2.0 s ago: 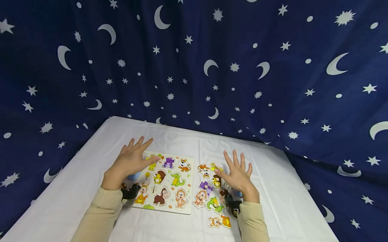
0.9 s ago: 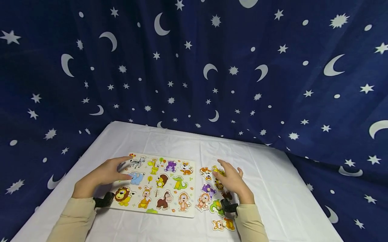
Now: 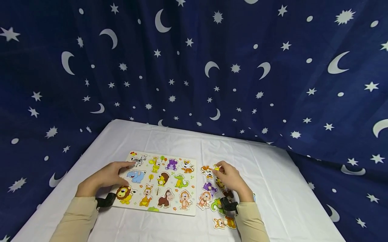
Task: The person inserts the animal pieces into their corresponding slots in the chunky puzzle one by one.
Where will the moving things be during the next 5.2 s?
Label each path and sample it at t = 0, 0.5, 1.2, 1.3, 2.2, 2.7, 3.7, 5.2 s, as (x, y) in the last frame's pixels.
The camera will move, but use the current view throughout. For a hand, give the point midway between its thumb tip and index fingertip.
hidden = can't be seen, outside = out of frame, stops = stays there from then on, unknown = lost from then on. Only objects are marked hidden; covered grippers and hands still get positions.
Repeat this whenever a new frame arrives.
zebra puzzle piece: hidden hidden hidden (230, 184) (230, 184) (231, 183) (230, 179) (203, 174)
right hand: (218, 170) (216, 173) (225, 178) (228, 178) (240, 186) (239, 187) (237, 180) (210, 176)

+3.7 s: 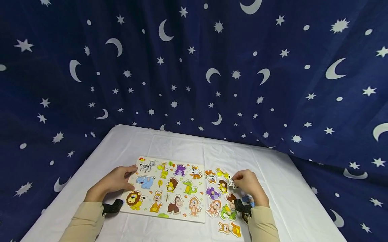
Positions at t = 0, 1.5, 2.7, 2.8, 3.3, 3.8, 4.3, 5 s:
zebra puzzle piece: (232, 183) (205, 178) (188, 178) (188, 178) (182, 175) (176, 173) (168, 172) (157, 169)
right hand: (239, 184) (212, 180) (194, 178) (193, 178) (187, 176) (180, 174) (171, 172) (161, 170)

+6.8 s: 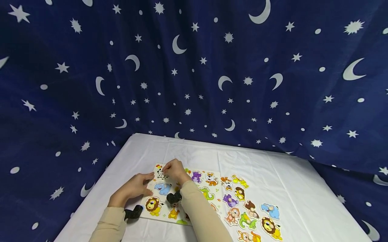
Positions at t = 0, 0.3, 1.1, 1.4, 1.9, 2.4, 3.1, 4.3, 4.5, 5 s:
right hand: (166, 174) (164, 174) (164, 175) (164, 175) (164, 175) (167, 174) (170, 176) (175, 180) (176, 183) (184, 184)

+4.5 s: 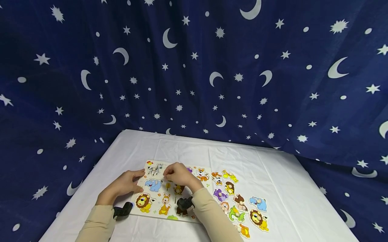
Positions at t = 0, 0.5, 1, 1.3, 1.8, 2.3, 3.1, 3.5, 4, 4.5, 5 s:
right hand: (167, 179) (175, 180) (186, 178) (194, 178) (210, 178) (234, 178) (255, 188) (262, 196) (262, 203) (262, 204) (260, 202)

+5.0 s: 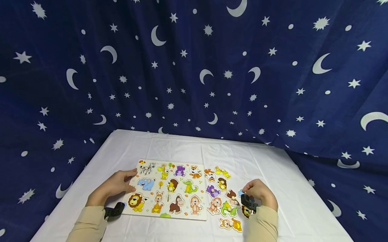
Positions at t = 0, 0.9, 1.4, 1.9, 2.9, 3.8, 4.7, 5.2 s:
blue elephant puzzle piece: (244, 194) (241, 189) (236, 184) (232, 176) (215, 172) (202, 173) (184, 179) (178, 179)
right hand: (251, 196) (249, 193) (242, 186) (237, 178) (220, 173) (205, 175) (185, 180) (179, 180)

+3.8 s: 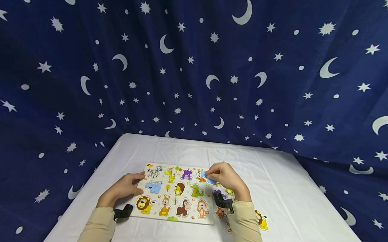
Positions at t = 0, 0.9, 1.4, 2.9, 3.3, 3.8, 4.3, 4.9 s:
blue elephant puzzle piece: (208, 176) (190, 182) (185, 181) (173, 183) (170, 182) (164, 184) (161, 183) (158, 183)
right hand: (211, 178) (192, 184) (185, 183) (173, 184) (170, 184) (165, 186) (162, 183) (158, 184)

